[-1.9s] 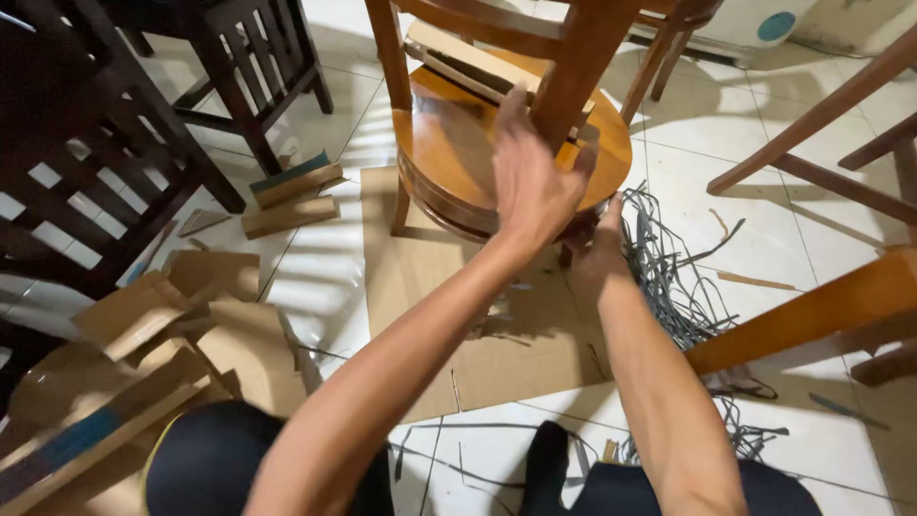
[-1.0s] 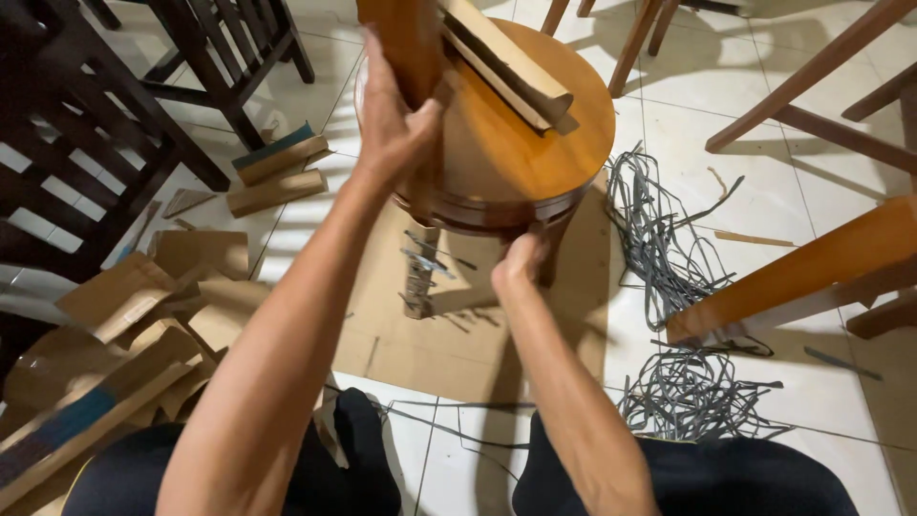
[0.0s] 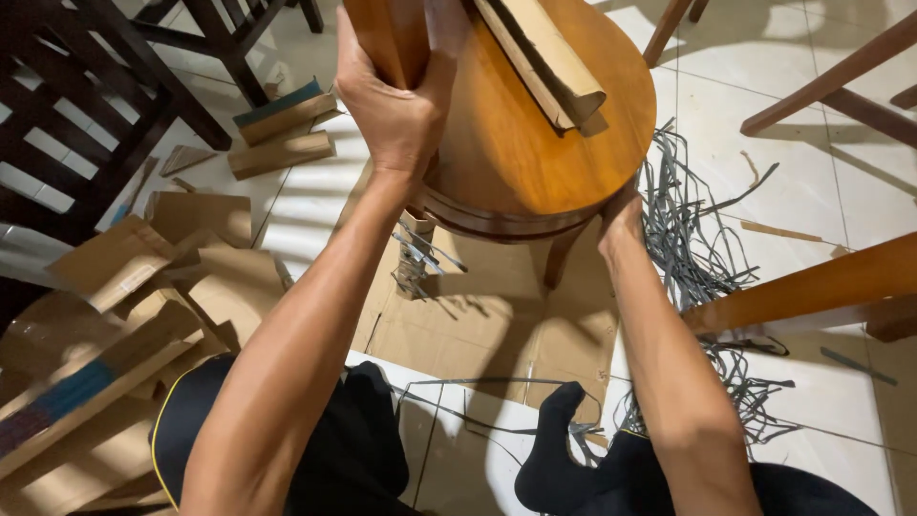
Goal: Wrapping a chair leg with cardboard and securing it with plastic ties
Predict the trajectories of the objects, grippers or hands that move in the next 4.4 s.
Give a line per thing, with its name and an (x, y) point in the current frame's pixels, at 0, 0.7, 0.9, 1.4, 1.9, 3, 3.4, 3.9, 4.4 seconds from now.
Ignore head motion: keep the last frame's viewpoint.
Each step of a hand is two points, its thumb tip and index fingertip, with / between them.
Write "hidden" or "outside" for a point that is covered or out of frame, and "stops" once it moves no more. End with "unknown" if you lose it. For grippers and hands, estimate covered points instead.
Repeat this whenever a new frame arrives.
round-seat wooden chair: (523, 115) (518, 113) (512, 109) (519, 88) (520, 48) (511, 79) (509, 86) (509, 91) (511, 103)
left hand: (437, 45)/(412, 56) (380, 3)/(360, 4) outside outside (417, 57)/(378, 43) (399, 89)/(374, 82) (401, 100)/(378, 93) (394, 88)/(377, 79) (420, 131)/(392, 113)
right hand: (629, 181)/(606, 183) (598, 261)/(587, 258) (590, 284)/(583, 275) (547, 269)/(560, 259) (557, 200)/(543, 203) (524, 225)/(517, 219) (522, 219)/(526, 238) (504, 238)/(497, 237) (488, 260)/(488, 275)

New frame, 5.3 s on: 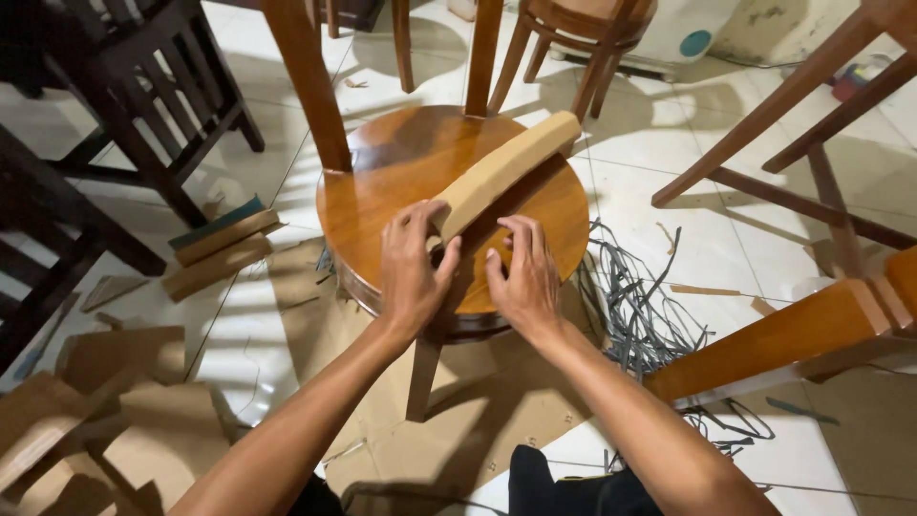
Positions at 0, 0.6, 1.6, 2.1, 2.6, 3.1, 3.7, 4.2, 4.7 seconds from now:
creased cardboard piece: (502, 172) (503, 225) (433, 310) (470, 291) (460, 263) (422, 272) (433, 286) (435, 297) (429, 316)
left hand: (458, 244)/(444, 206) (441, 298)/(460, 274) (406, 293)/(441, 270) (392, 277)/(391, 263) (383, 268)/(355, 257) (369, 243)/(355, 242) (405, 278)/(366, 261) (407, 286)/(367, 266) (398, 314)/(363, 300)
right hand: (493, 254)/(497, 223) (523, 259)/(503, 196) (472, 275)/(444, 247) (567, 228)/(544, 221) (502, 252)/(564, 229) (455, 260)/(489, 270) (474, 280)/(509, 284) (470, 291)/(503, 295) (483, 313)/(507, 303)

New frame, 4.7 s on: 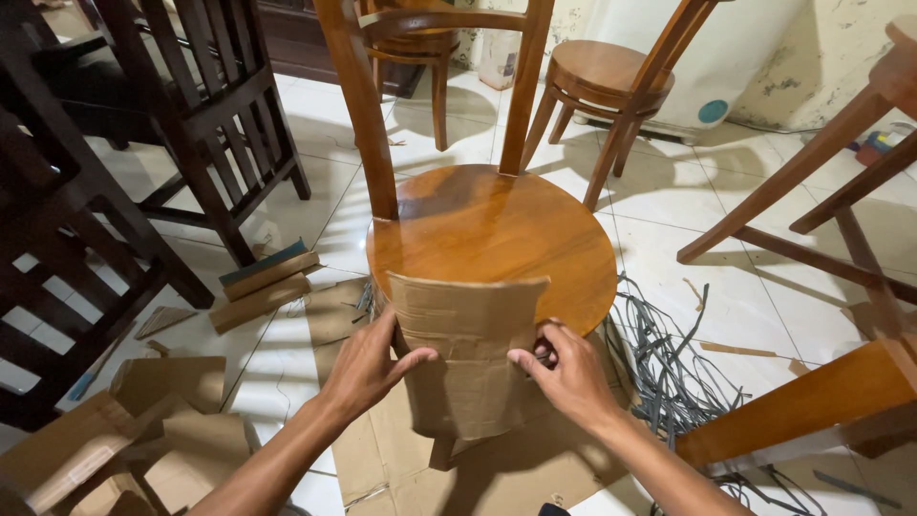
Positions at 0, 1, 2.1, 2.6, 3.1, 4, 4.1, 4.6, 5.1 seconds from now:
creased cardboard piece: (464, 355) (455, 412) (457, 393) (459, 399) (457, 391) (446, 397) (446, 397) (449, 395) (440, 403)
left hand: (434, 353)/(402, 338) (419, 408)/(405, 398) (458, 394)/(438, 362) (486, 387)/(455, 349) (485, 381)/(458, 347) (481, 390)/(462, 373) (480, 390)/(460, 373) (475, 394)/(463, 374) (453, 426)/(400, 412)
right hand: (514, 356)/(536, 347) (509, 409)/(504, 402) (464, 403)/(479, 389) (484, 399)/(483, 392) (455, 412)/(463, 400) (456, 394)/(472, 381) (455, 397)/(472, 383) (442, 416)/(465, 398) outside

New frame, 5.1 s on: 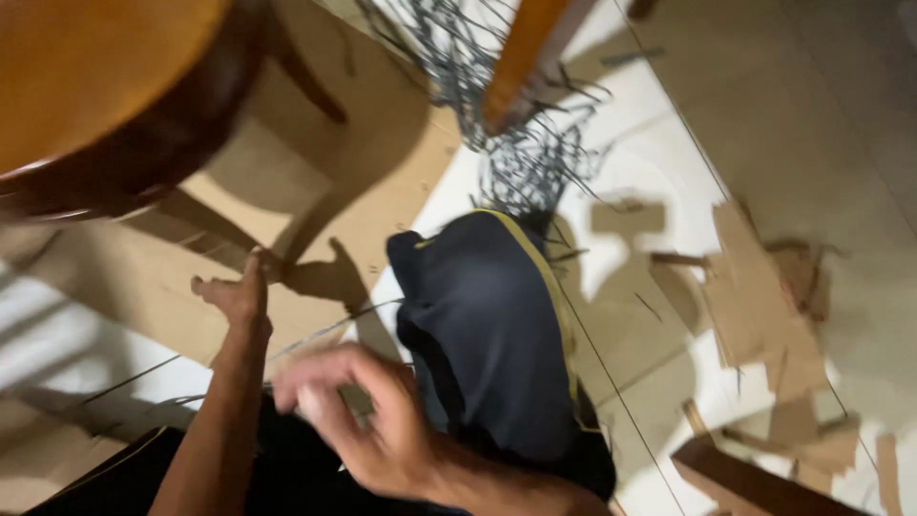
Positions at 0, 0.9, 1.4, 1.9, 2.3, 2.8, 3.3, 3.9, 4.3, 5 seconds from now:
creased cardboard piece: (193, 232) (193, 232) (193, 232) (193, 232) (193, 232) (193, 232) (193, 232) (193, 232) (193, 232) (151, 268)
gray plastic tie: hidden (561, 249) (570, 171) outside outside outside (42, 212) (75, 228) (203, 188) (167, 219)
left hand: (259, 254)/(194, 279) (324, 287)/(308, 279) (309, 251)/(289, 248) (260, 119)/outside outside/(7, 117) outside outside/(7, 232) outside/(65, 261) (178, 252)/(137, 227) (177, 225)/(136, 213)
right hand: (306, 393)/(301, 393) (541, 241)/(551, 243) (558, 170)/(557, 184) outside outside (10, 176)/(30, 184) (91, 203)/(86, 197) (127, 220)/(115, 218) (277, 166)/(297, 167) (197, 224)/(207, 215)

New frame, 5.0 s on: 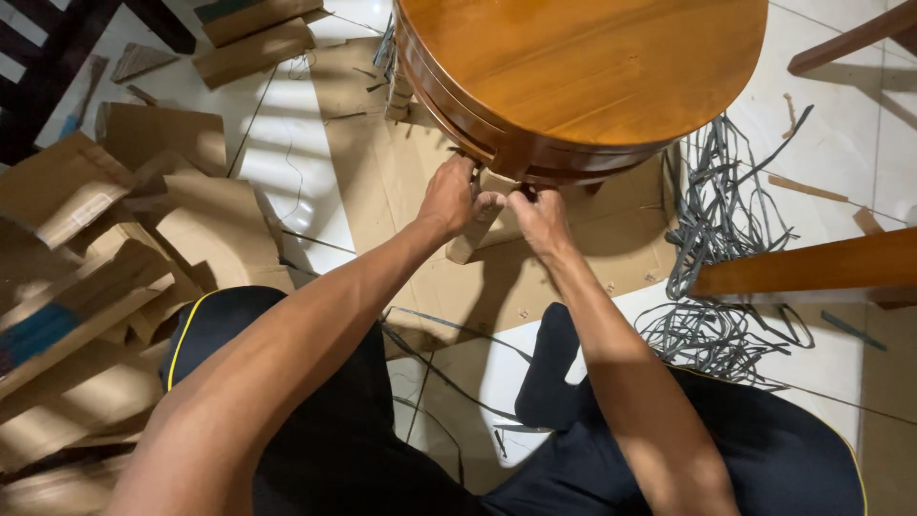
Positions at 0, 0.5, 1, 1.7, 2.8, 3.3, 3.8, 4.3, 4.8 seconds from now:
creased cardboard piece: (477, 222) (473, 238) (478, 243) (483, 264) stops
gray plastic tie: (491, 191) (484, 201) (485, 206) (507, 216) (497, 215) (514, 221) (505, 218) (512, 223) (504, 213)
left hand: (493, 200)/(476, 170) (479, 205)/(469, 165) (468, 184)/(474, 183) (468, 214)/(470, 211) (484, 244)/(477, 247) (499, 231)/(500, 232) (483, 211)/(481, 202) (501, 213)/(498, 231) (479, 212)/(479, 211)
right hand: (509, 212)/(514, 208) (492, 203)/(518, 212) (491, 210)/(518, 207) (518, 228)/(530, 211) (499, 218)/(493, 203) (489, 224)/(491, 214) (497, 217)/(495, 207) (504, 217)/(511, 220) (530, 216)/(530, 220)

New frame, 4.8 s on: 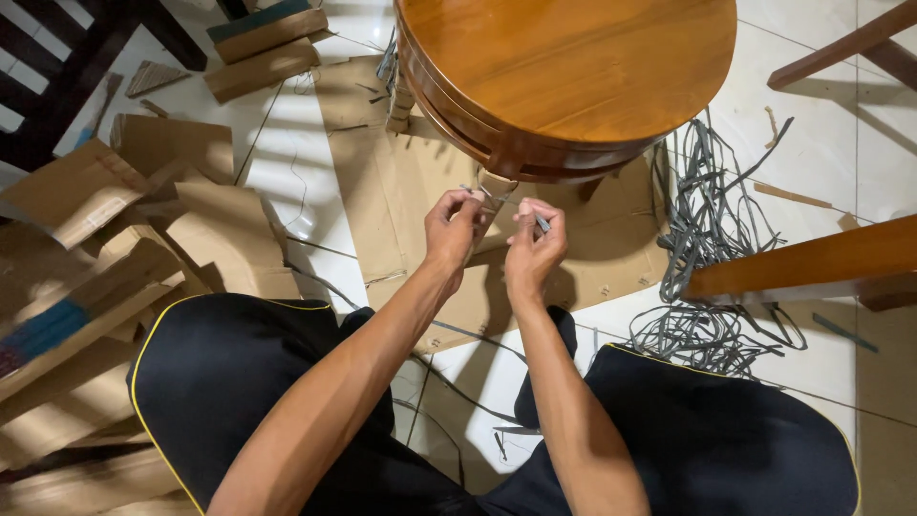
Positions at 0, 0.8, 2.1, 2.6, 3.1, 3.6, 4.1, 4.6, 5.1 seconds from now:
left hand: (479, 199)/(479, 199) (476, 191)/(472, 194) (503, 198)/(501, 194) (497, 200)/(499, 204) (498, 204)/(498, 201) (497, 199)/(496, 199) (490, 200)/(492, 200) (496, 206)/(494, 201) (498, 205)/(497, 198)
right hand: (528, 202)/(528, 206) (563, 201)/(545, 200) (531, 204)/(533, 181) (525, 199)/(533, 195) (518, 215)/(510, 208) (503, 211)/(496, 212) (504, 208)/(500, 207) (509, 198)/(505, 201) (511, 200)/(505, 199)

